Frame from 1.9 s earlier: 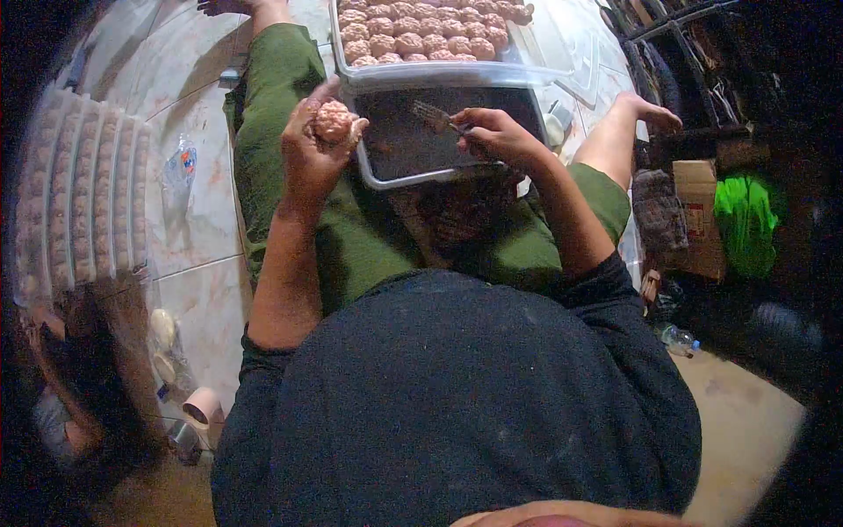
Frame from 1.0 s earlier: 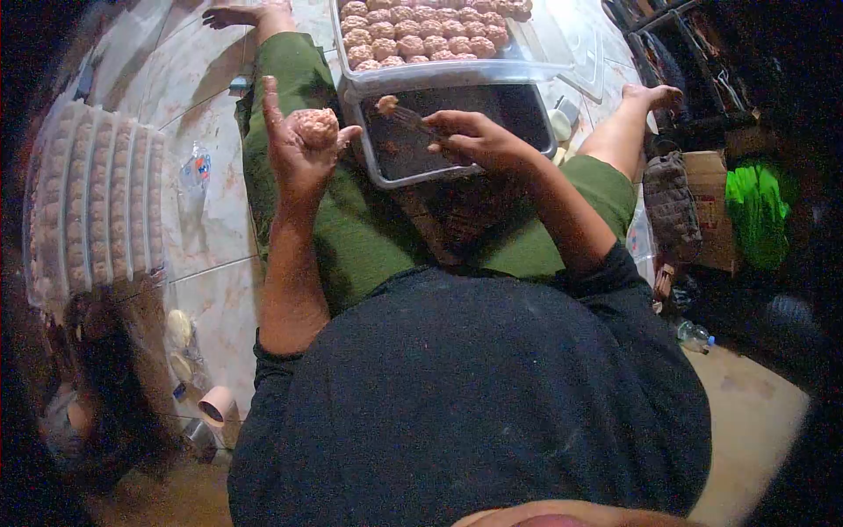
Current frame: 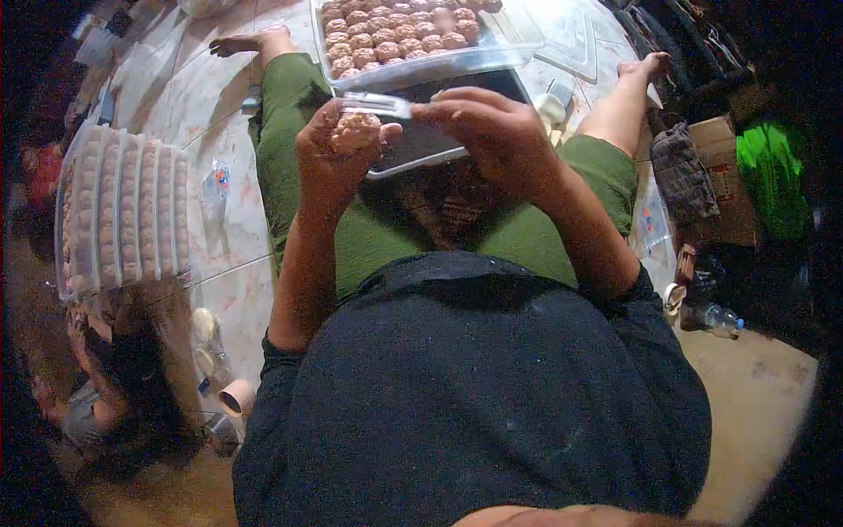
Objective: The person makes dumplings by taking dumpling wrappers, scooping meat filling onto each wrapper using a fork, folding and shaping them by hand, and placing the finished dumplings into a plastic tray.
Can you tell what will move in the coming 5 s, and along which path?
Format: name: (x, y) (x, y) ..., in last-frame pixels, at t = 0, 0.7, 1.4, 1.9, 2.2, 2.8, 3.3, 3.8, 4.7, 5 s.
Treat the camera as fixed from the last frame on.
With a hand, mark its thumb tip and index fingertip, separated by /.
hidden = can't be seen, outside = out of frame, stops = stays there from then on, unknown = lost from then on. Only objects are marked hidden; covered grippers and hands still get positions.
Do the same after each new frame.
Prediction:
metal fork: (393, 107) (385, 137) (392, 117) (387, 137) (383, 138) (384, 134) hidden hidden (457, 132) (457, 132)
open-topped meat dumpling: (354, 132) (359, 141) (343, 125) (354, 129) (352, 128) (351, 129) (351, 126) (457, 77) (484, 15) (484, 3)
left hand: (387, 131)/(371, 121) (388, 134)/(364, 92) (381, 131)/(349, 87) (388, 127)/(376, 117) (370, 119)/(364, 121) (375, 122)/(344, 81) (392, 136)/(367, 105) (428, 152)/(417, 100) (399, 125)/(413, 101) (396, 120)/(411, 97)
right hand: (453, 123)/(423, 114) (429, 172)/(407, 145) (447, 138)/(420, 119) (433, 160)/(403, 136) (430, 166)/(398, 134) (419, 152)/(408, 137) (443, 129)/(433, 86) (454, 95)/(451, 43) (489, 19)/outside (484, 6)/(498, 0)

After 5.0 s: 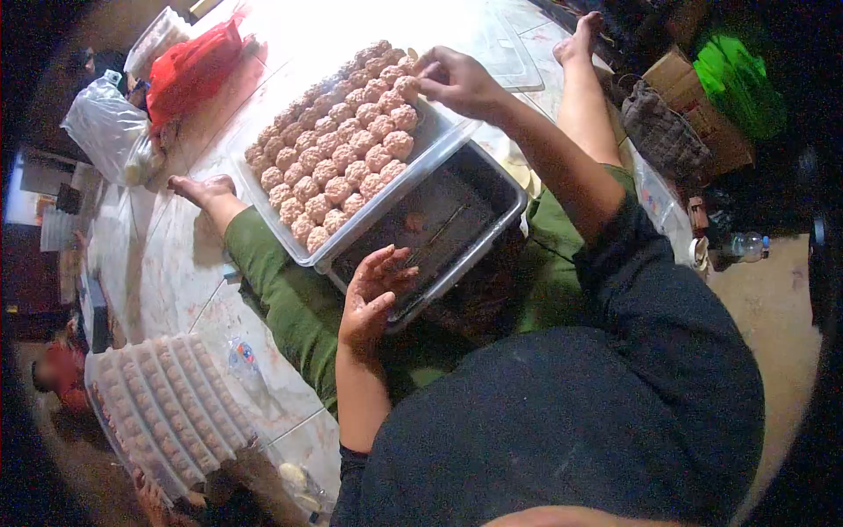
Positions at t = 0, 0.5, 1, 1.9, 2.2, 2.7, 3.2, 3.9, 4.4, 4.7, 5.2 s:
metal fork: (441, 229) (441, 229) (441, 229) (441, 229) hidden hidden hidden (436, 259) (420, 284) (384, 288) (420, 351)
open-topped meat dumpling: (407, 87) (636, 153) (636, 153) (403, 89) (421, 188) (317, 303) (289, 323) (298, 306) (317, 315) (339, 336) (361, 378)
left hand: (392, 298)/(390, 248) (356, 304)/(361, 249) (345, 297)/(351, 247) (396, 292)/(386, 252) (412, 290)/(372, 230) (351, 293)/(307, 264) (324, 300)/(263, 286) (328, 291)/(289, 274) (349, 296)/(319, 285) (376, 314)/(351, 303) (392, 356)/(376, 339)

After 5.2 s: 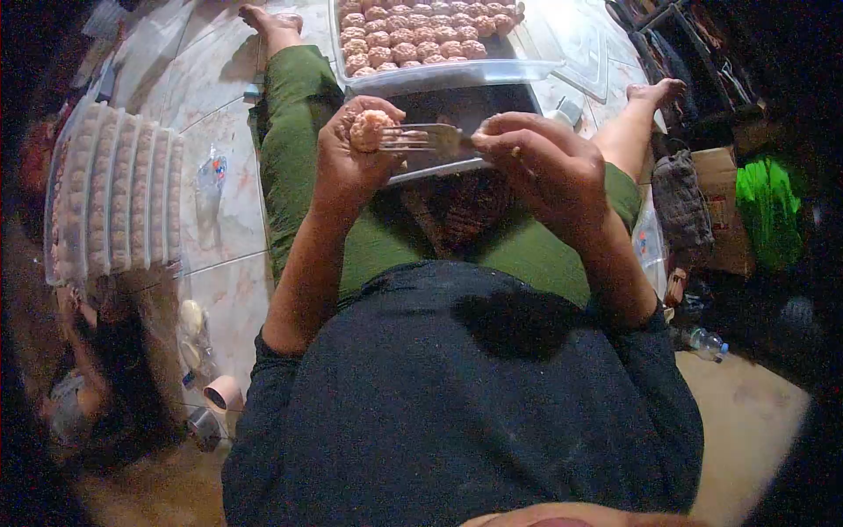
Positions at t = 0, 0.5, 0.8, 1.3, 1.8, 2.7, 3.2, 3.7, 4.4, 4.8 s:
metal fork: (437, 137) (461, 114) (424, 140) (412, 136) (413, 133) (406, 131) (465, 96) (410, 129) hidden hidden
open-topped meat dumpling: (370, 130) (395, 124) (377, 132) (367, 135) (376, 137) (368, 131) (349, 137) (361, 136) (392, 139) (474, 74)
left hand: (407, 132)/(396, 124) (435, 144)/(336, 65) (408, 144)/(400, 127) (405, 143)/(375, 100) (401, 137)/(383, 107) (392, 133)/(354, 90) (385, 131)/(364, 117) (382, 140)/(368, 110) (419, 187)/(368, 87) (391, 142)/(375, 108)
right hand: (496, 151)/(482, 139) (495, 154)/(487, 137) (466, 165)/(452, 153) (465, 159)/(453, 148) (447, 167)/(435, 145) (436, 161)/(426, 143) (470, 141)/(465, 117) (432, 162)/(416, 145) (411, 162)/(397, 99) (464, 87)/(454, 43)

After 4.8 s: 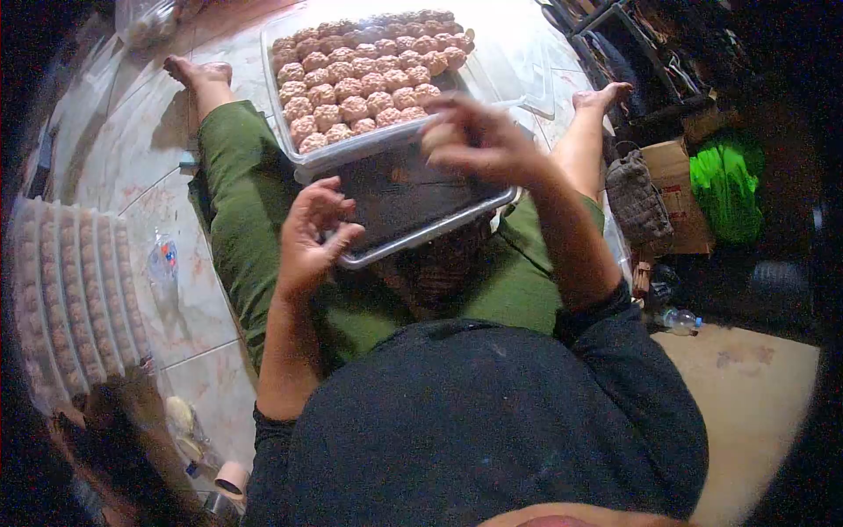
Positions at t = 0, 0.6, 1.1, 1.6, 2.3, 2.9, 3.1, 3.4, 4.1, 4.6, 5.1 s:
open-topped meat dumpling: (443, 138) (443, 81) (445, 80) hidden hidden (440, 59) stops
round dumpling wrapper: hidden hidden hidden hidden hidden (538, 122) (487, 188) (383, 197) (344, 194) stops
left hand: (361, 231)/(336, 191) (284, 194)/(278, 180) (283, 190)/(284, 180) (286, 186)/(287, 177) (371, 209)/(367, 180) (392, 206)/(382, 177) (459, 231)/(432, 165) (388, 213)/(381, 186) (355, 207)/(345, 182) stops
right hand: (439, 163)/(421, 106) (435, 105)/(427, 71) (451, 96)/(428, 71) (445, 93)/(432, 63) (528, 128)/(530, 120) (536, 124)/(539, 122) (503, 174)/(506, 169) (450, 99)/(446, 88) (442, 81)/(426, 66) (429, 85)/(422, 65) (435, 91)/(412, 66)

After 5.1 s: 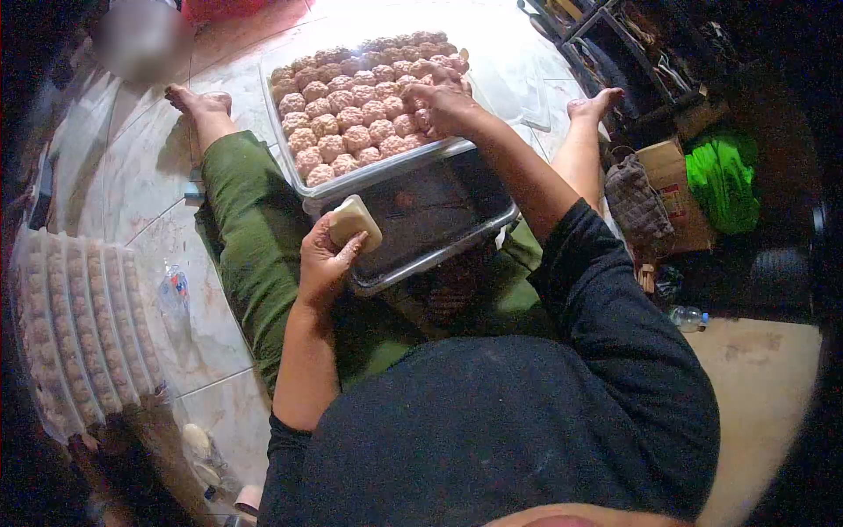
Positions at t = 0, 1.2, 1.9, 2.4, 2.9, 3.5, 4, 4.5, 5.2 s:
metal fork: (432, 220) hidden hidden hidden (390, 223) (411, 254) hidden hidden (458, 252)
round dumpling wrapper: (354, 225) (276, 223) (277, 224) (275, 217) (302, 244) (346, 242) (285, 238) (279, 235) (393, 262)
left hand: (364, 236)/(356, 211) (272, 227)/(266, 209) (267, 224)/(259, 206) (260, 219)/(249, 210) (270, 242)/(284, 215) (293, 236)/(331, 206) (272, 236)/(263, 211) (255, 239)/(262, 216) (337, 264)/(373, 208)
right hand: (435, 115)/(410, 92) (426, 206)/(420, 199) (376, 185)/(372, 174) (357, 197)/(357, 192) (407, 228)/(392, 224) (436, 239)/(416, 233) (440, 184)/(435, 179) (386, 222)/(385, 216) (472, 239)/(454, 227)

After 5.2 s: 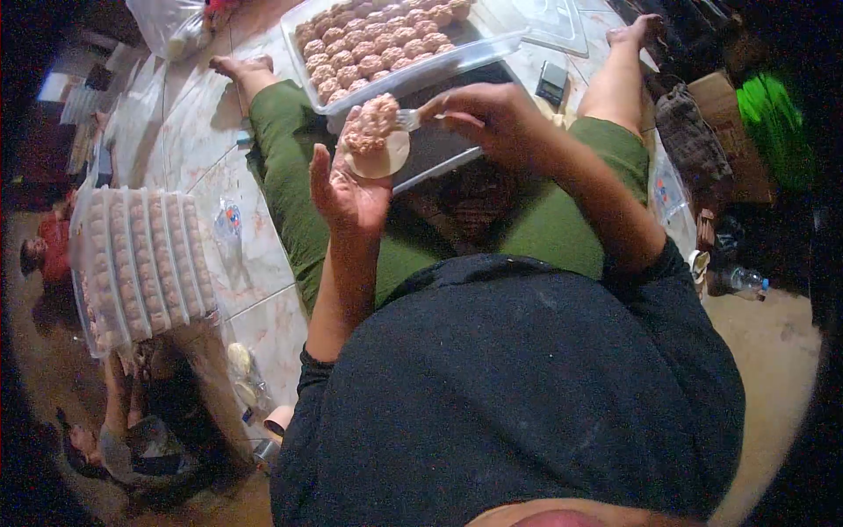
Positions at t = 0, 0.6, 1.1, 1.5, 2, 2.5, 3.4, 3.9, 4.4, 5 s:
metal fork: (414, 119) (435, 137) (434, 168) (433, 153) (411, 135) (420, 151) (457, 84) (464, 108) (404, 147) (397, 138)
round dumpling wrapper: (377, 148) (415, 158) (405, 145) (398, 147) (389, 147) (387, 143) (430, 130) (383, 131) (368, 154) (341, 138)
left hand: (316, 144)/(362, 106) (340, 148)/(401, 111) (309, 150)/(386, 106) (309, 153)/(383, 115) (292, 159)/(372, 112) (286, 159)/(371, 109) (399, 168)/(371, 109) (430, 130)/(346, 64) (435, 145)/(373, 85) (408, 123)/(292, 104)
right hand: (451, 121)/(431, 110) (482, 146)/(459, 136) (468, 180)/(455, 169) (477, 159)/(459, 148) (455, 150)/(447, 137) (457, 156)/(447, 148) (456, 110)/(443, 113) (474, 127)/(443, 122) (417, 163)/(409, 152) (414, 170)/(405, 157)

